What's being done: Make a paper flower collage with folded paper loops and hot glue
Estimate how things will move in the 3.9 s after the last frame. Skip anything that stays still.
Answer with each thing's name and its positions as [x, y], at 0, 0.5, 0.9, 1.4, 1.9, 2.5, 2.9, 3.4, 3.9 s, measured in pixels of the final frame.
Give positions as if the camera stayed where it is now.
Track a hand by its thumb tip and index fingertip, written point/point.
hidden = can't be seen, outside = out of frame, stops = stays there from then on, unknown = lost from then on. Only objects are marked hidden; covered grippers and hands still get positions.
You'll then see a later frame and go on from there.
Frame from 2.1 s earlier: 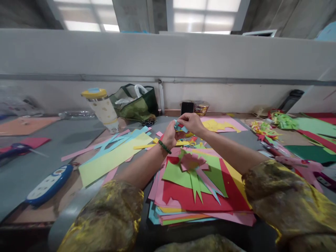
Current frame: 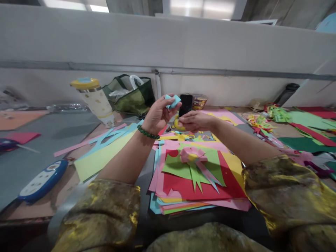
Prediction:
bunch of light blue paper pieces: [173, 102] [153, 98] [158, 106] [185, 122] [159, 95] [172, 126] [164, 111] [164, 118] [173, 125]
left hand: [174, 100]/[173, 93] [153, 96]/[151, 91] [161, 101]/[159, 97] [191, 126]/[186, 122] [164, 97]/[159, 92] [174, 133]/[179, 125] [165, 117]/[169, 109] [170, 117]/[167, 112] [184, 119]/[179, 120]
right hand: [175, 121]/[181, 126] [198, 131]/[200, 131] [187, 139]/[187, 137] [189, 123]/[191, 123] [184, 130]/[190, 132] [191, 125]/[194, 127] [184, 131]/[178, 128] [181, 120]/[180, 123] [180, 124]/[183, 124]

